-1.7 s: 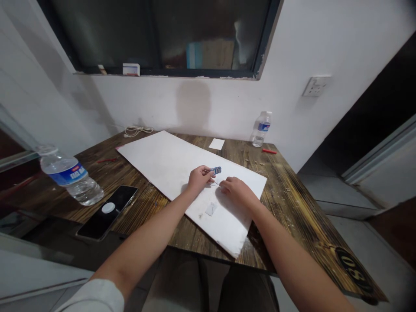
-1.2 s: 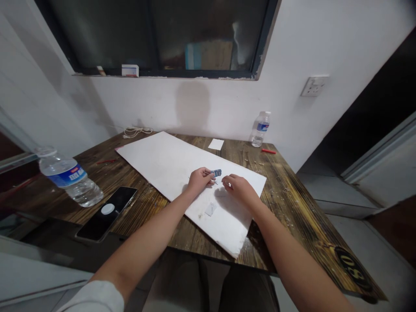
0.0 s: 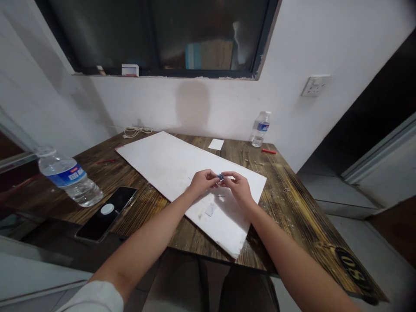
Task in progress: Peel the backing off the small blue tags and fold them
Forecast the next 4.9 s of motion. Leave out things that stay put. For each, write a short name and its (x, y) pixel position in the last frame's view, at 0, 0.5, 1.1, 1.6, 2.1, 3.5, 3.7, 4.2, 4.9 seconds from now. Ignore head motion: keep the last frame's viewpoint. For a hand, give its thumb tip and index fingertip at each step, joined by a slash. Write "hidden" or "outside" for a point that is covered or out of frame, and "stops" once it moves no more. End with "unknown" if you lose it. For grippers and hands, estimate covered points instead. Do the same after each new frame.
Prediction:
small blue tag: hidden hidden hidden hidden hidden (217, 187) (219, 185) (223, 180) hidden
left hand: (221, 179)/(217, 180) (216, 173)/(212, 174) (217, 176)/(213, 177) (222, 184)/(220, 184) (217, 178)/(216, 179) (213, 173)/(210, 174) (214, 173)/(210, 174) (216, 176)/(213, 177) (223, 181)/(219, 182)
right hand: (223, 177)/(222, 175) (219, 188)/(221, 186) (222, 187)/(218, 189) (226, 180)/(225, 183) (226, 177)/(225, 177) (224, 190)/(217, 189) (223, 189)/(218, 190) (227, 179)/(223, 177) (223, 177)/(226, 178)

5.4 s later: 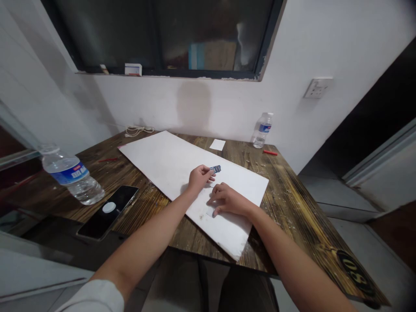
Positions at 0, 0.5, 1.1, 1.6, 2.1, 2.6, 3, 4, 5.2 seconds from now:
stack of small blue tags: (216, 169) (218, 171) (223, 177) (223, 178) (216, 167) (216, 168) (216, 168) (217, 169) (223, 178)
small blue tag with white backing: (212, 211) (218, 189) (225, 176) (225, 177) hidden hidden hidden hidden hidden
left hand: (215, 170)/(211, 172) (217, 172)/(213, 174) (222, 176)/(220, 178) (223, 178)/(220, 179) (213, 169)/(210, 169) (213, 169)/(210, 170) (213, 170)/(211, 170) (214, 171)/(211, 170) (221, 181)/(221, 179)
right hand: (213, 215)/(208, 203) (218, 190)/(218, 191) (228, 178)/(227, 181) (227, 179)/(226, 182) (219, 190)/(213, 187) (216, 192)/(210, 187) (216, 190)/(213, 189) (220, 190)/(214, 189) (229, 179)/(226, 178)

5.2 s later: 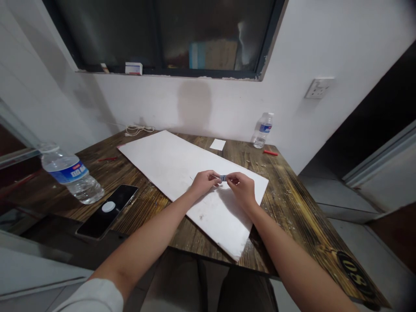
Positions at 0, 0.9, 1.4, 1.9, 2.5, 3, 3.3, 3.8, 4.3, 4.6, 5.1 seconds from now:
left hand: (221, 181)/(221, 179) (218, 187)/(222, 182) (213, 183)/(207, 178) (213, 185)/(209, 180) (211, 186)/(210, 182) (212, 187)/(214, 180) (212, 185)/(214, 182) (215, 179)/(217, 178) (217, 180)/(216, 173) (217, 183)/(219, 173) (218, 187)/(217, 180)
right hand: (228, 179)/(226, 178) (224, 187)/(224, 186) (226, 182)/(226, 184) (226, 183)/(226, 185) (225, 183)/(226, 185) (226, 183)/(226, 185) (225, 183)/(226, 185) (226, 181)/(226, 183) (226, 179)/(226, 180) (221, 183)/(221, 182) (224, 182)/(222, 182)

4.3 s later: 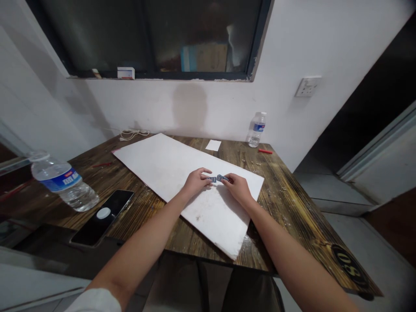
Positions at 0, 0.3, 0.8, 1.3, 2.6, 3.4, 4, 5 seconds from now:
left hand: (213, 181)/(212, 174) (213, 184)/(214, 174) (214, 187)/(214, 181) (213, 187)/(216, 180) (198, 175)/(200, 174) (212, 183)/(216, 179) (212, 187)/(215, 181) (202, 178)/(196, 183)

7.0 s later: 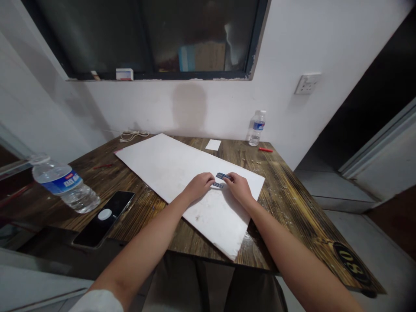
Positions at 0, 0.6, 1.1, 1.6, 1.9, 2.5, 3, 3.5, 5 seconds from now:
stack of small blue tags: (222, 176) (219, 181) (219, 183) (217, 182) (218, 183) (219, 176) (216, 175) (216, 178) (212, 177)
left hand: (213, 180)/(214, 183) (213, 182)/(215, 179) (215, 187)/(218, 182) (215, 185)/(215, 185) (215, 184)/(217, 184) (218, 178)/(220, 176) (217, 177)/(220, 179) (220, 181)/(221, 185) (218, 182)/(213, 184)
right hand: (224, 178)/(223, 181) (221, 184)/(219, 185) (220, 187)/(219, 183) (220, 184)/(221, 185) (220, 187)/(219, 185) (218, 179)/(222, 182) stops

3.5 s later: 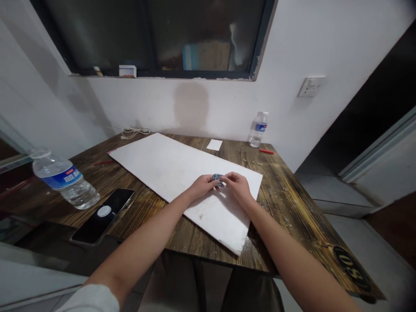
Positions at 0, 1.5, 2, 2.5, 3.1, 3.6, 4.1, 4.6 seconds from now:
stack of small blue tags: (216, 178) (212, 177) (210, 175) (206, 172) (208, 174) (209, 174) (199, 166) (201, 168)
small blue tag: hidden hidden hidden (214, 173) (217, 176) (221, 179) stops
left hand: (221, 181)/(222, 185) (219, 182)/(214, 184) (217, 179)/(214, 182) (213, 174)/(210, 179) (215, 178)/(210, 181) (215, 178)/(211, 181) (204, 167)/(205, 169) (206, 170)/(206, 170)

